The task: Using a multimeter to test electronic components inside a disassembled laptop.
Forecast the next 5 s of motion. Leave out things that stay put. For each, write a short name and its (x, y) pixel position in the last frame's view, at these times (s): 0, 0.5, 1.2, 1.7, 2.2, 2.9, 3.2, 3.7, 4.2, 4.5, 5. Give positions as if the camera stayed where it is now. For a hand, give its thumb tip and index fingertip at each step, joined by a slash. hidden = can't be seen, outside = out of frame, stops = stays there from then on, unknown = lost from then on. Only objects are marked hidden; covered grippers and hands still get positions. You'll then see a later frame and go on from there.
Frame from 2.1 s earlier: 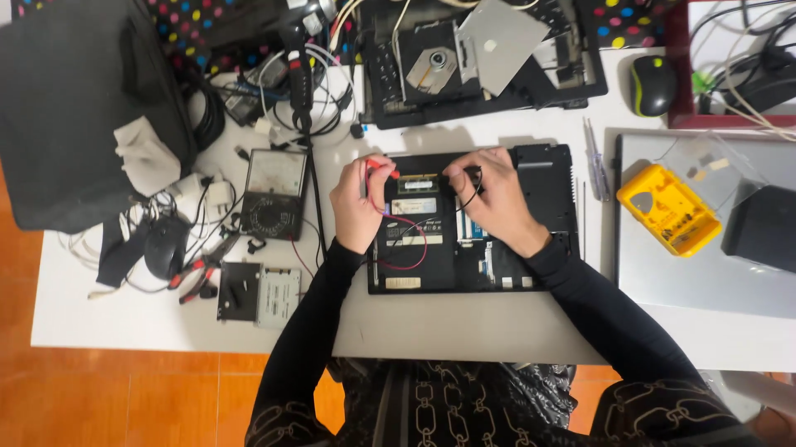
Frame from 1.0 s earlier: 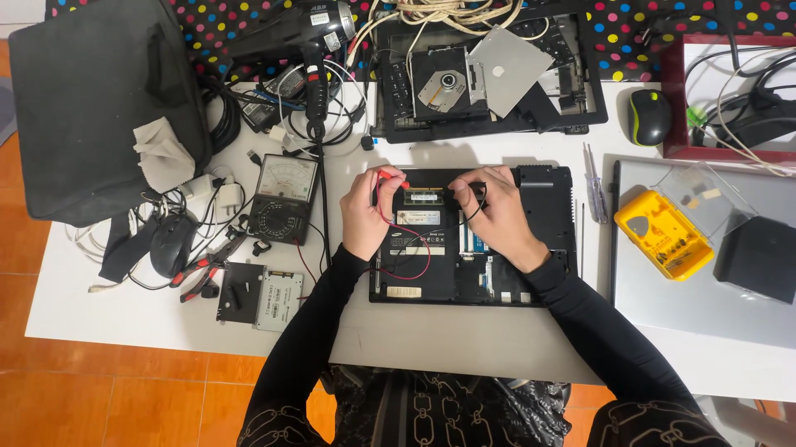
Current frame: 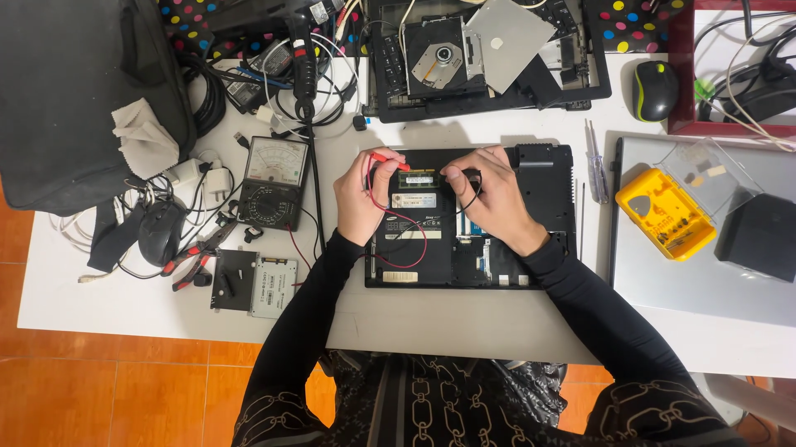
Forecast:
red multimeter probe: (391, 161) (394, 163) (397, 166) (397, 164) (391, 162) (383, 160) (384, 159) (384, 162) (388, 155) (414, 111) (428, 138)
black multimeter probe: (466, 173) (463, 173) (466, 174) (466, 172) (509, 211) hidden hidden hidden hidden hidden (534, 153)
left hand: (394, 158)/(393, 157) (396, 162)/(397, 159) (400, 164)/(400, 161) (401, 162)/(401, 158) (394, 158)/(394, 155) (373, 169)/(376, 162) (374, 169)/(377, 161) (380, 169)/(382, 162) (384, 159)/(385, 153) (415, 112)/(420, 104) (428, 137)/(430, 132)
right hand: (447, 172)/(450, 173) (447, 171)/(448, 173) (449, 174)/(450, 173) (449, 173)/(452, 172) (528, 213)/(518, 187) (546, 230)/(546, 203) (533, 260)/(536, 237) (551, 256)/(559, 230) (573, 166)/(600, 119) (615, 188)/(657, 141) (523, 155)/(522, 141)

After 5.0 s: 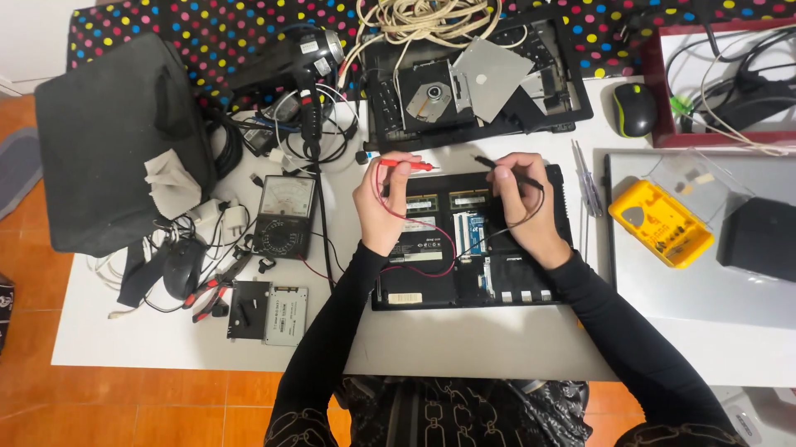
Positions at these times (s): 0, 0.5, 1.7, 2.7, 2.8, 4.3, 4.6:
red multimeter probe: (405, 164) (427, 181) (439, 186) stops
left hand: (405, 163)/(407, 159) (427, 180)/(428, 177) (440, 187)/(440, 181) stops
right hand: (497, 173)/(495, 162) (494, 178)/(490, 186) stops

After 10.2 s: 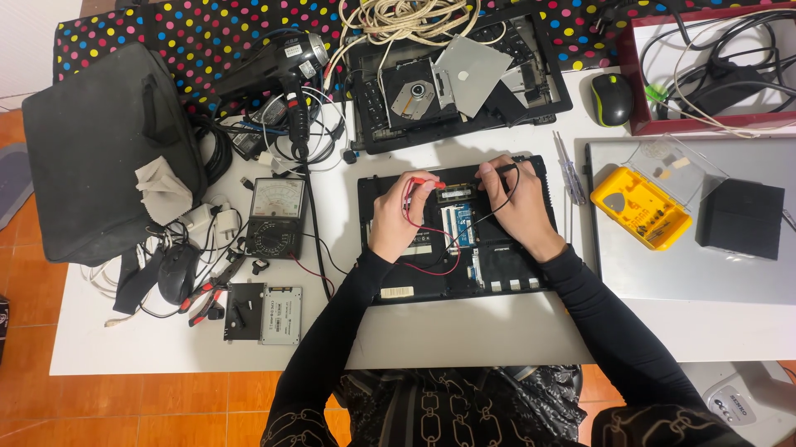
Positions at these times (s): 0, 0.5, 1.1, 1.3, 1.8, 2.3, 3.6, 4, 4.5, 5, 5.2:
red multimeter probe: (428, 183) (429, 182) (428, 182) (428, 182) (429, 182) (442, 171) stops
left hand: (431, 183)/(431, 177) (432, 183)/(431, 177) (432, 182)/(431, 176) (432, 182)/(432, 176) (433, 182)/(432, 176) (448, 172)/(445, 164) (442, 169)/(441, 163) (445, 172)/(443, 164) stops

